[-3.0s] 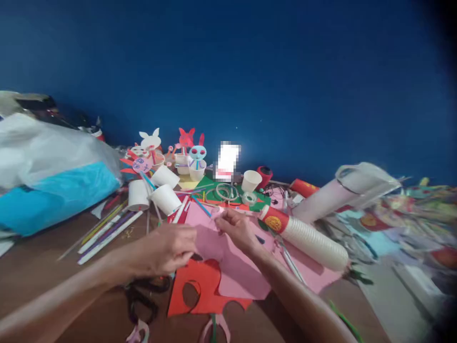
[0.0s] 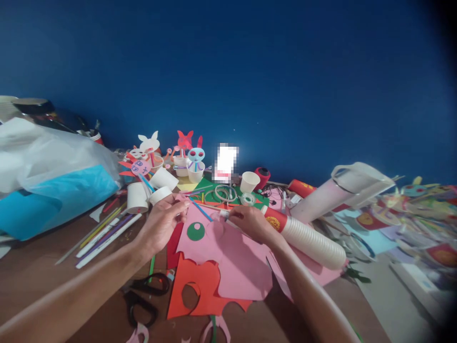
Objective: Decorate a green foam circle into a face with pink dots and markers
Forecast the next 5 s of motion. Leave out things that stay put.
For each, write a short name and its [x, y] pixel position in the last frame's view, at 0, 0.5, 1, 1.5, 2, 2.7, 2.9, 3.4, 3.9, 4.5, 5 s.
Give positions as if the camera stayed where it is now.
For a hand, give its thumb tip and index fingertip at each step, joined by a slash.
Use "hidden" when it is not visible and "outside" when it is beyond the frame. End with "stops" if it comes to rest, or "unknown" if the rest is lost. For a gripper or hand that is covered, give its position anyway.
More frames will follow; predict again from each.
small pink foam piece: [184, 199] [184, 195] [182, 193] [180, 193] [146, 171] [169, 185] [186, 201] [138, 169] [153, 174] [185, 157] [184, 161]
black-handled scissors: [135, 293] [135, 293] [135, 293] [161, 272] [185, 253] [215, 195] [183, 226] [133, 191] [145, 195] [184, 179] [181, 185]
curled pink foam scrap: [139, 333] [139, 333] [139, 333] [139, 333] [139, 333] [139, 333] [139, 333] outside hidden hidden hidden
arched pink and green foam scraps: [215, 327] [215, 327] [215, 327] [215, 327] [215, 327] [215, 327] [215, 327] [215, 327] [215, 327] [206, 336] [233, 256]
red foam sheet with round hole: [202, 288] [202, 288] [202, 288] [202, 288] [202, 288] [202, 288] [202, 288] [202, 288] [202, 288] [202, 288] [202, 256]
large pink foam sheet: [230, 254] [230, 254] [230, 254] [230, 254] [230, 254] [230, 254] [230, 254] [230, 254] [230, 254] [230, 254] [217, 232]
left hand: [190, 203]/[184, 206] [189, 200]/[185, 203] [185, 196]/[180, 199] [184, 197]/[179, 200] [152, 175]/[144, 174] [162, 187]/[159, 188] [194, 209]/[191, 209] [142, 173]/[139, 170] [158, 180]/[156, 180] [192, 163]/[191, 165] [190, 166]/[190, 167]
right hand: [233, 218]/[230, 222] [244, 204]/[240, 206] [207, 238]/[204, 238] [125, 317]/[145, 296] [199, 275]/[190, 260] [216, 207]/[217, 199] [185, 223]/[190, 212] outside [208, 216]/[205, 214] outside/[202, 320] [226, 248]/[227, 252]

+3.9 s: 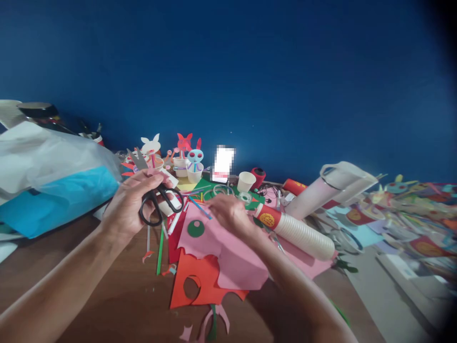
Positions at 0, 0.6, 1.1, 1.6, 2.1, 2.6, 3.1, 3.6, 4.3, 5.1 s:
small pink foam piece: [159, 173] [188, 157] [187, 161] [189, 164] [202, 175] [207, 186] [200, 176] [199, 176] [203, 180] [204, 183]
black-handled scissors: [153, 191] [188, 177] [186, 182] [187, 183] [200, 186] [206, 199] [229, 181] [217, 189] [213, 196] [213, 197]
arched pink and green foam scraps: [214, 319] [208, 323] [232, 248] [236, 246] hidden hidden hidden hidden hidden hidden
red foam sheet with round hole: [202, 280] [202, 280] [204, 244] [188, 241] stops
large pink foam sheet: [228, 252] [228, 252] [217, 227] [220, 241] stops
left hand: [163, 179]/[162, 178] [194, 163]/[193, 165] [192, 166]/[192, 167] [196, 168]/[196, 170] [209, 177]/[208, 179] [214, 185]/[212, 188] [209, 178]/[207, 180] [206, 179]/[202, 179] [207, 181]/[206, 182] [208, 182]/[207, 184]
right hand: [208, 213]/[205, 211] [214, 337]/[204, 309] [225, 240]/[226, 244] [229, 231]/[230, 240] [236, 184]/[231, 189] [211, 210]/[209, 195] [223, 195]/[221, 183] [218, 201]/[211, 199] [211, 210]/[207, 202] [211, 209]/[206, 201]

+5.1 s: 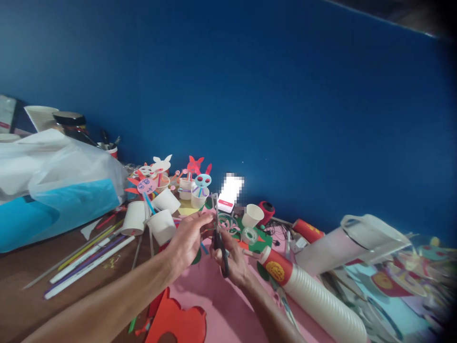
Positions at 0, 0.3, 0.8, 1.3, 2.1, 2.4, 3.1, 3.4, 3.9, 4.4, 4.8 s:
right hand: [214, 250]/[208, 236] [216, 251]/[209, 237] [214, 251]/[210, 237] [216, 250]/[210, 237] [217, 250]/[208, 239] [218, 250]/[208, 240] [218, 248]/[211, 239] stops

